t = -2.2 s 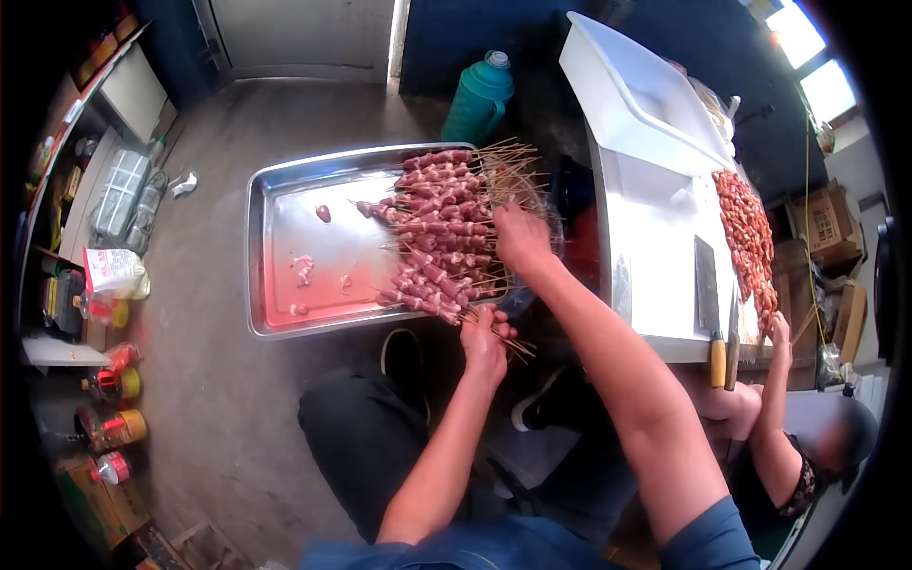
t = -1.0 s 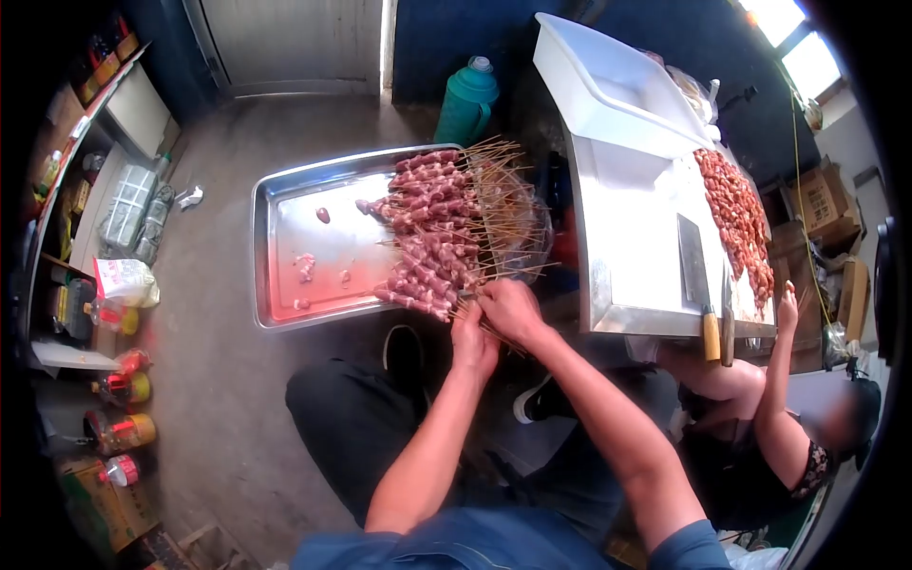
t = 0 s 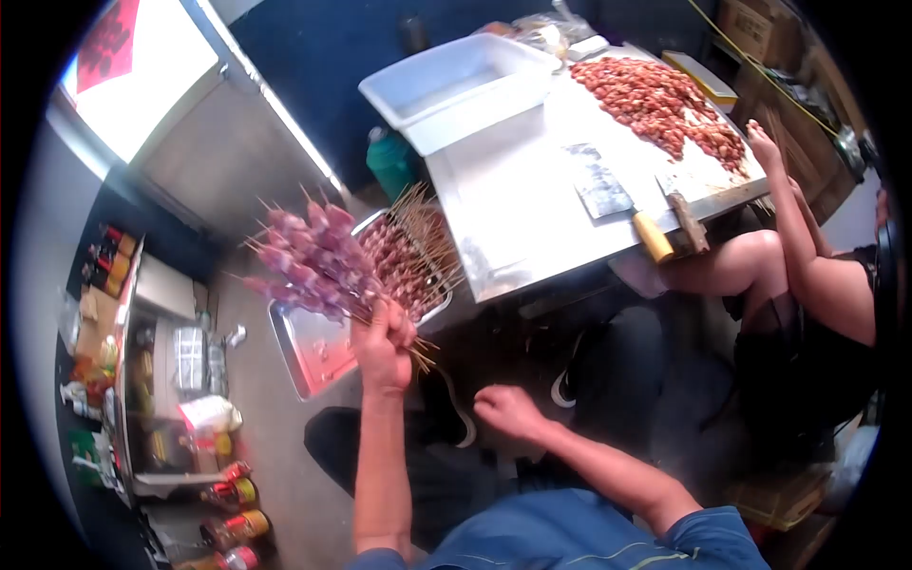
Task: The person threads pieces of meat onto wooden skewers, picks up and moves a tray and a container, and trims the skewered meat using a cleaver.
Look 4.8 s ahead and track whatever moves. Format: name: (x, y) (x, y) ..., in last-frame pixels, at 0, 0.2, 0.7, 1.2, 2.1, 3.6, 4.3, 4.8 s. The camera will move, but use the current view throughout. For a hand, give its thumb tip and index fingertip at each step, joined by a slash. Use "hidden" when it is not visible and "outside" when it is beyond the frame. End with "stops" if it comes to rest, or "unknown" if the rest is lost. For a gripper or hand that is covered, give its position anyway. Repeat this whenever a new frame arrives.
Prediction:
bunch of meat skewers: (322, 271) (323, 151) (477, 132) (485, 153) (543, 245) stops
left hand: (381, 298)/(385, 301) (423, 188)/(409, 190) (528, 179)/(512, 189) (525, 205)/(524, 226) (555, 284)/(571, 296) (544, 291)/(547, 298) (543, 285)/(546, 293) (568, 313)/(588, 332)
right hand: (480, 405)/(478, 400) (491, 421)/(489, 415) (514, 416)/(516, 416) (518, 400)/(514, 392) (561, 344)/(551, 359) (562, 333)/(553, 343) (556, 341)/(545, 349) (558, 345)/(547, 360)

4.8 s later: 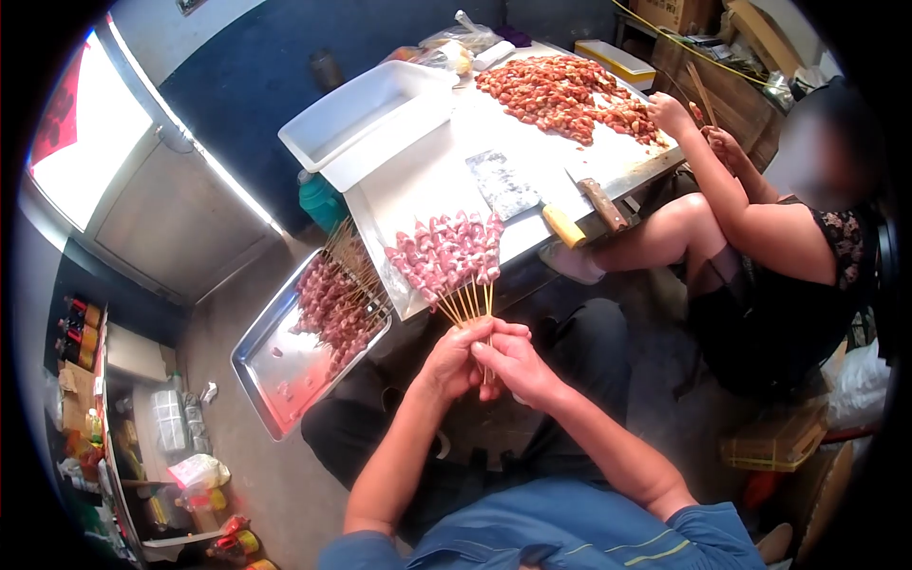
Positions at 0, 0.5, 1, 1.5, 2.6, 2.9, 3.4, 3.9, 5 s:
bunch of meat skewers: (450, 261) (444, 249) (435, 240) (434, 239) (432, 239) (432, 238) (428, 241) hidden (426, 240)
cleaver with yellow wooden handle: (514, 192) (514, 192) (511, 184) (501, 170) (515, 197) (491, 200) (467, 194) (455, 183) (460, 193)
left hand: (486, 315)/(512, 330) (479, 299)/(484, 310) (479, 292)/(483, 303) (480, 292)/(487, 300) unknown
right hand: (481, 347)/(475, 363) (570, 279)/(572, 271) (542, 210)/(548, 205) (534, 212)/(535, 187) (557, 237)/(555, 217) (528, 228)/(525, 210) (513, 220)/(513, 209) (506, 213)/(505, 197) (521, 216)/(513, 197)

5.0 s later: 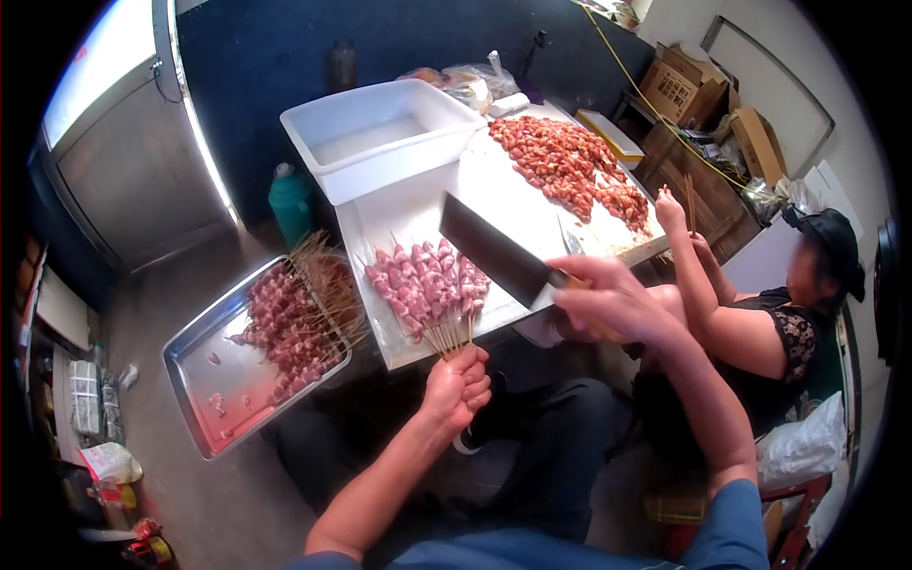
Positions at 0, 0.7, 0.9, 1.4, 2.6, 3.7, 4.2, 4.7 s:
cleaver with yellow wooden handle: (507, 258) (465, 226) (476, 268) (438, 236) (462, 244) (511, 294) (485, 282) (422, 263)
right hand: (561, 296)/(547, 271) (516, 273)/(509, 249) (523, 293)/(512, 272) (487, 276)/(477, 250) (523, 290)/(510, 264) (569, 320)/(551, 296) (544, 309)/(526, 289) (478, 288)/(467, 265)

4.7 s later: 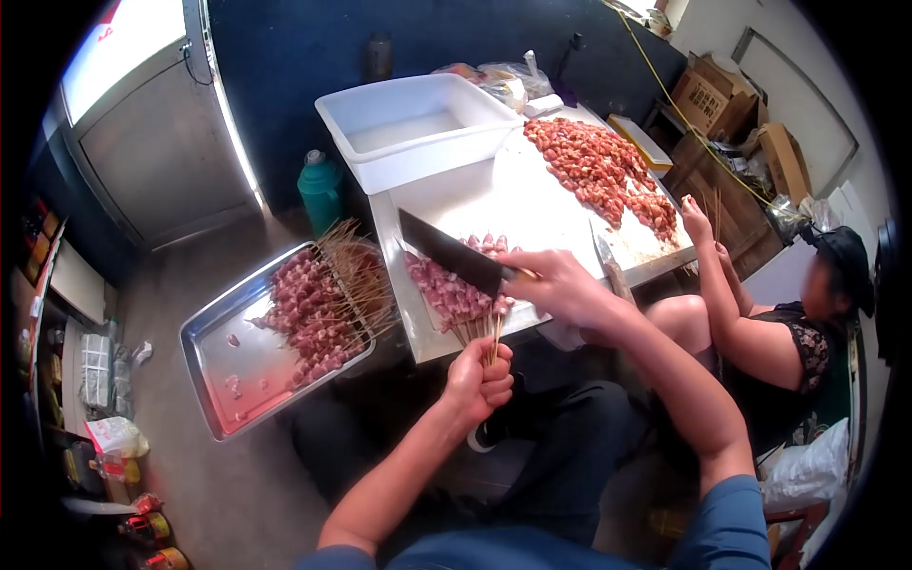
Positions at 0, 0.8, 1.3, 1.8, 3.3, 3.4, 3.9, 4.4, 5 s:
cleaver with yellow wooden handle: (460, 256) (518, 278) (499, 272) (444, 266) (517, 271) (489, 242) (529, 301) (547, 321) (546, 324)
left hand: (489, 339)/(503, 354) (490, 342)/(502, 355) (490, 340)/(503, 354) (492, 341)/(505, 355) (494, 342)/(505, 354) (496, 344)/(506, 354) (498, 349)/(506, 352) stops
right hand: (516, 285)/(504, 262) (577, 305)/(559, 285) (558, 300)/(540, 279) (505, 298)/(487, 272) (582, 308)/(565, 286) (558, 293)/(542, 267) (597, 337)/(579, 311) (610, 349)/(591, 324) (614, 349)/(592, 323)

